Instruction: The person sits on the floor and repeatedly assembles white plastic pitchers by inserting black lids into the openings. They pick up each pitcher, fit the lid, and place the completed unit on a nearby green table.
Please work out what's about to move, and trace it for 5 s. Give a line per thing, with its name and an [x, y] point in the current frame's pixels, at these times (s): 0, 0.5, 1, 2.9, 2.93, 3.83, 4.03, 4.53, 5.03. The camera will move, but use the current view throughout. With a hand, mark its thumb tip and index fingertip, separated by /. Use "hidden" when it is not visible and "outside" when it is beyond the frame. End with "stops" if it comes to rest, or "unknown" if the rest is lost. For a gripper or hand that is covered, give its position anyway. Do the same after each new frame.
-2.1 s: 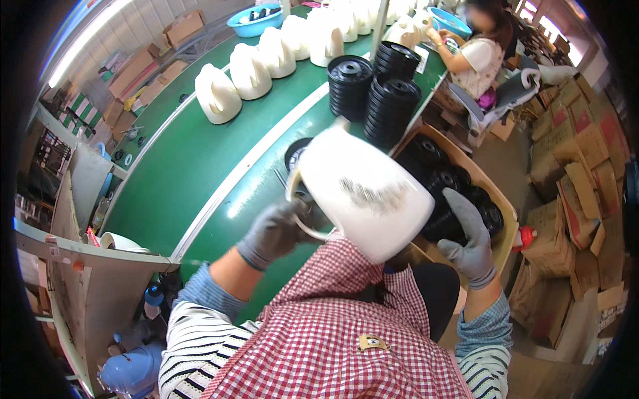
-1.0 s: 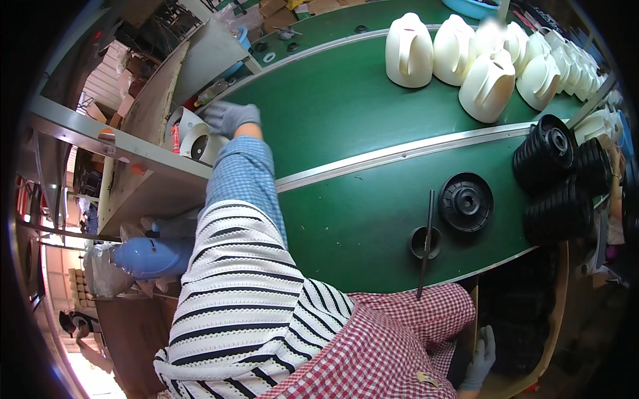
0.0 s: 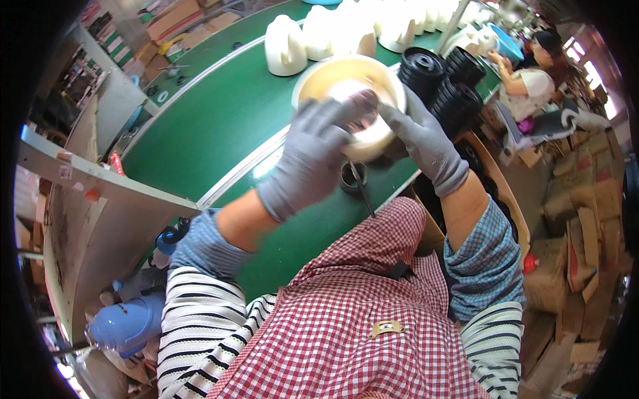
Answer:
white plastic pitcher: [349, 105] [427, 225] [323, 209] [396, 231] [398, 232] [262, 187] [227, 193] [289, 177] [369, 203]
round black plastic lid: hidden hidden hidden [474, 252] [473, 251] [349, 136] [272, 205] stops
round black plastic lid: [368, 134] [368, 134] [368, 134] [368, 134] [368, 134] [368, 134] [368, 134] [406, 156] [406, 294]
left hand: [345, 148]/[352, 139] [375, 224]/[395, 222] [312, 195]/[333, 190] [361, 196]/[383, 202] [361, 196]/[382, 202] [235, 190]/[259, 190] [218, 196]/[242, 198] [252, 177]/[282, 177] [308, 175]/[345, 175]
right hand: [385, 106]/[381, 91] [489, 210]/[462, 170] [380, 131]/[373, 128] [507, 276]/[492, 223] [506, 273]/[492, 221] [366, 133]/[351, 127] [333, 139]/[339, 128] [423, 148]/[421, 140] [407, 327]/[398, 276]

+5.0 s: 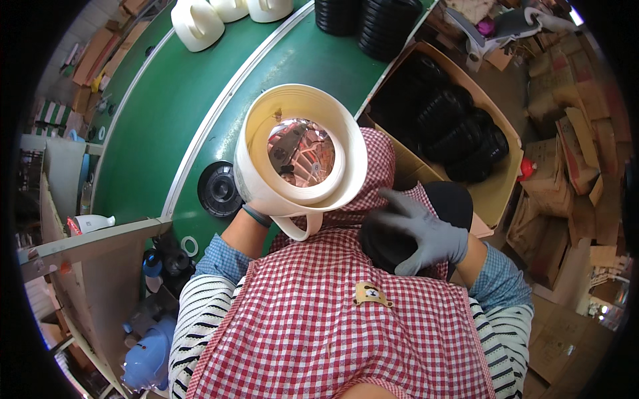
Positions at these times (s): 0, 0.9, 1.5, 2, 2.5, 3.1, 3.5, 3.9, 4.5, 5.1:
white plastic pitcher: [300, 155] [362, 178] [373, 182] [382, 189] [396, 166] [387, 178] [381, 185] [389, 186] [411, 176] [418, 214]
round black plastic lid: [389, 241] [439, 190] [446, 197] [450, 205] [476, 183] [463, 205] [459, 217] [464, 221] hidden hidden
left hand: [241, 144]/[280, 129] [309, 130]/[359, 146] [332, 130]/[376, 145] [360, 145]/[382, 147] [305, 112]/[362, 129] [313, 111]/[365, 136] [317, 111]/[368, 137] [330, 116]/[378, 144] [387, 150]/[385, 126] [394, 240]/[420, 204]
right hand: [399, 279]/[374, 222] [435, 244]/[451, 146] [434, 254]/[455, 167] [434, 255]/[458, 194] [487, 190]/[474, 132] [434, 229]/[471, 162] [436, 248]/[483, 178] [423, 292]/[474, 196] [470, 176]/[459, 152] [414, 243]/[428, 203]

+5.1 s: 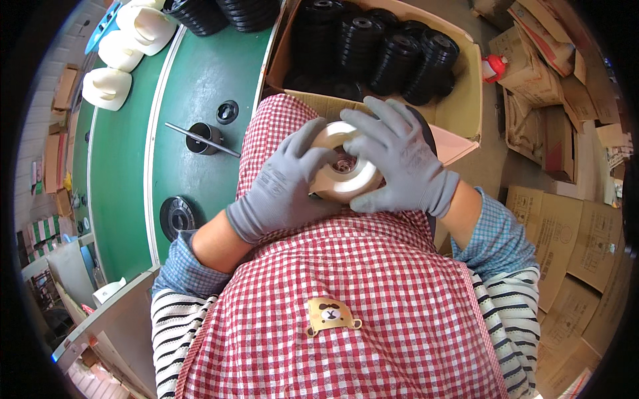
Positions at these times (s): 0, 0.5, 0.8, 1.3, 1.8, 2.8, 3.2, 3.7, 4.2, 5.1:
white plastic pitcher: [343, 163] [345, 163] [341, 159] [352, 158] [367, 161] [356, 151] [346, 158] [353, 152] stops
left hand: [333, 203]/[338, 151] [342, 196]/[342, 166] [325, 195]/[317, 139] [337, 129]/[331, 87] [358, 160]/[371, 115] [348, 135]/[361, 106] [354, 138]/[367, 113] [354, 129]/[365, 102] [328, 178]/[338, 109] [336, 180]/[353, 111]
right hand: [353, 198]/[349, 146] [355, 197]/[358, 171] [365, 164]/[368, 109] [357, 86]/[343, 84] [371, 143]/[371, 95] [381, 142]/[381, 106] [359, 140]/[378, 117] [373, 149]/[378, 113] [365, 162]/[383, 106] [365, 167]/[363, 101]

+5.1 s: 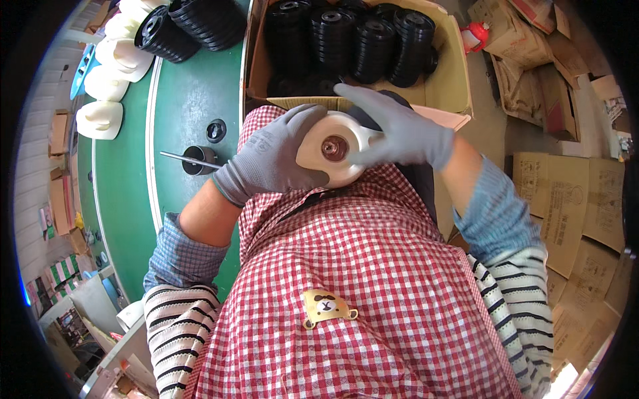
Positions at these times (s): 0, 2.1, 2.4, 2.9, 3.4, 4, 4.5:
white plastic pitcher: [332, 150] [316, 169] [318, 162] [315, 163] [344, 162] [330, 158] [329, 162]
round black plastic lid: hidden [322, 149] [319, 138] [312, 134] [356, 156] hidden hidden
left hand: [323, 178]/[328, 109] [351, 105]/[357, 104] [348, 117]/[352, 106] [359, 102]/[352, 103] [267, 140]/[282, 138] [304, 203]/[302, 170] [313, 219]/[315, 189]
right hand: [350, 161]/[339, 97] [346, 186]/[297, 159] [340, 169]/[302, 137] [305, 152]/[285, 119] [357, 128]/[344, 107] [357, 202]/[364, 99] [342, 148]/[335, 102]

